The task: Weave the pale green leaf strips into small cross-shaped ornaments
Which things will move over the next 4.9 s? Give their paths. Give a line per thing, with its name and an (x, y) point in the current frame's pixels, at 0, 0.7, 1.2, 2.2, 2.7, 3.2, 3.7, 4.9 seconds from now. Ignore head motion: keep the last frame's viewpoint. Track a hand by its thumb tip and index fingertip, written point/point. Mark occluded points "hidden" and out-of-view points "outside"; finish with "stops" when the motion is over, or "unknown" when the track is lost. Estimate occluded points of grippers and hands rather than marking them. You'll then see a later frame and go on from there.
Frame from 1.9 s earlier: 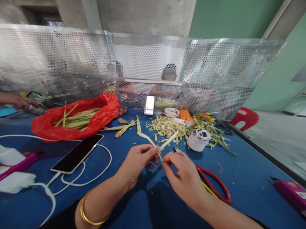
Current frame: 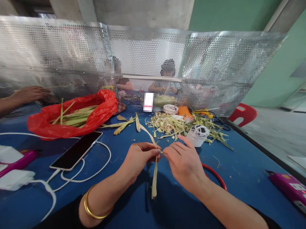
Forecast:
pale green leaf-strip cross: (157, 150) (155, 143) (159, 149) (158, 153) (159, 153) (160, 157) (159, 158) (152, 144)
left hand: (163, 149)/(161, 150) (158, 144)/(156, 145) (160, 147)/(160, 148) (168, 151)/(162, 156) (164, 149)/(166, 153) (169, 158)/(167, 163) (164, 172)/(169, 177) (157, 144)/(157, 143)
right hand: (168, 151)/(164, 156) (174, 152)/(168, 147) (164, 150)/(161, 152) (163, 151)/(161, 158) (163, 151)/(162, 155) (164, 147)/(164, 152) (159, 157)/(159, 162) (162, 154)/(168, 164)

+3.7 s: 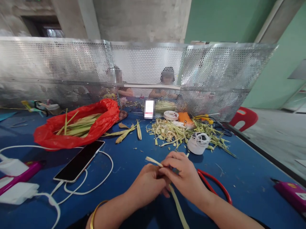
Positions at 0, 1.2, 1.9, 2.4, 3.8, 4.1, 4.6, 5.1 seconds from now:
pale green leaf-strip cross: (162, 168) (155, 153) (159, 155) (155, 153) (158, 159) (156, 156) (158, 155) (164, 163)
left hand: (167, 183)/(172, 189) (159, 154)/(159, 152) (162, 157)/(164, 152) (158, 154)/(160, 149) (164, 157)/(164, 159) (160, 155)/(159, 154) (159, 154)/(161, 151) (166, 165)/(169, 162)
right hand: (161, 167)/(162, 172) (165, 163)/(171, 174) (157, 171)/(164, 183) (166, 167)/(164, 159) (165, 156)/(163, 158) (166, 165)/(169, 174) (168, 158)/(164, 157) (167, 154)/(164, 155)

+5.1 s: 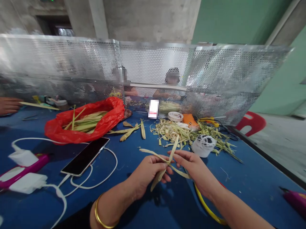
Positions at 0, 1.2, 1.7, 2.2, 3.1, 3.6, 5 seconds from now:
pale green leaf-strip cross: (168, 163) (168, 163) (167, 161) (167, 161) (162, 154) (158, 151) (164, 154)
left hand: (171, 166)/(174, 163) (172, 163)/(171, 162) (171, 163)/(169, 161) (169, 160)/(168, 158) (167, 153)/(167, 151) (163, 150)/(162, 148) (168, 157)/(166, 151)
right hand: (173, 154)/(168, 156) (172, 158)/(171, 162) (170, 160)/(171, 165) (170, 161)/(170, 160) (172, 162)/(170, 153) (175, 159)/(170, 160) (172, 157)/(169, 155)

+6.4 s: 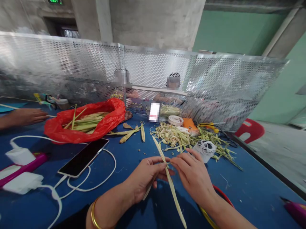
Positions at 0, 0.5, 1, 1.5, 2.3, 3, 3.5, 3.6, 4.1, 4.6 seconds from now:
pale green leaf-strip cross: (166, 165) (164, 170) (173, 178) (158, 168) (164, 169) (167, 166) (168, 164) (168, 163) (161, 158) (171, 166)
left hand: (170, 164)/(171, 162) (171, 164)/(170, 171) (181, 182)/(180, 193) (164, 156)/(167, 161) (173, 165)/(173, 166) (171, 163)/(172, 163) (171, 166)/(174, 162) (173, 169)/(173, 163) (166, 156)/(164, 154) (176, 172)/(178, 169)
right hand: (176, 162)/(171, 165) (176, 161)/(172, 167) (172, 170)/(172, 175) (165, 190)/(157, 185) (169, 179)/(164, 181) (173, 161)/(171, 164) (175, 161)/(173, 163) (174, 161)/(172, 163) (170, 181)/(161, 172) (176, 162)/(175, 166)

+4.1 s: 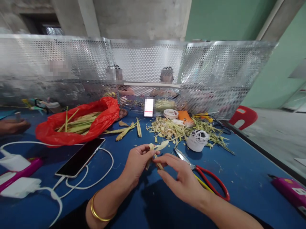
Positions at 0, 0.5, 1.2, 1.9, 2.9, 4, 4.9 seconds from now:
pale green leaf-strip cross: (154, 151) (164, 158) (160, 153) (159, 153) (163, 155) (163, 157) (169, 177)
left hand: (159, 149)/(158, 148) (169, 162)/(171, 160) (164, 152)/(163, 151) (161, 152)/(161, 153) (164, 156)/(165, 155) (163, 160)/(164, 166) (172, 182)/(164, 189)
right hand: (163, 172)/(154, 165) (169, 153)/(168, 157) (167, 148)/(167, 155) (179, 156)/(168, 142) (168, 158)/(173, 167) (166, 157)/(167, 163) (167, 149)/(171, 155)

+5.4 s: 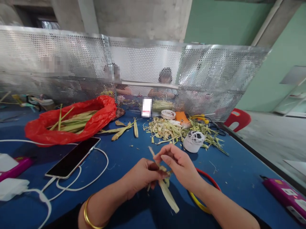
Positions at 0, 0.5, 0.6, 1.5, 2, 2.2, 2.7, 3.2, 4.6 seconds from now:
pale green leaf-strip cross: (162, 173) (156, 161) (152, 158) (152, 151) (153, 154) (153, 154) (156, 158) (160, 169) (159, 164)
left hand: (170, 174)/(161, 183) (161, 159)/(157, 168) (157, 153)/(155, 161) (158, 153)/(157, 150) (159, 156)/(157, 152) (159, 157)/(158, 152) (160, 155)/(161, 157) (166, 167)/(166, 172) (161, 155)/(165, 165)
right hand: (163, 156)/(160, 156) (167, 152)/(163, 157) (170, 152)/(164, 149) (146, 177)/(146, 185) (163, 158)/(161, 154) (162, 157)/(160, 160) (164, 150)/(164, 159) (163, 151)/(164, 157) (167, 146)/(165, 155)

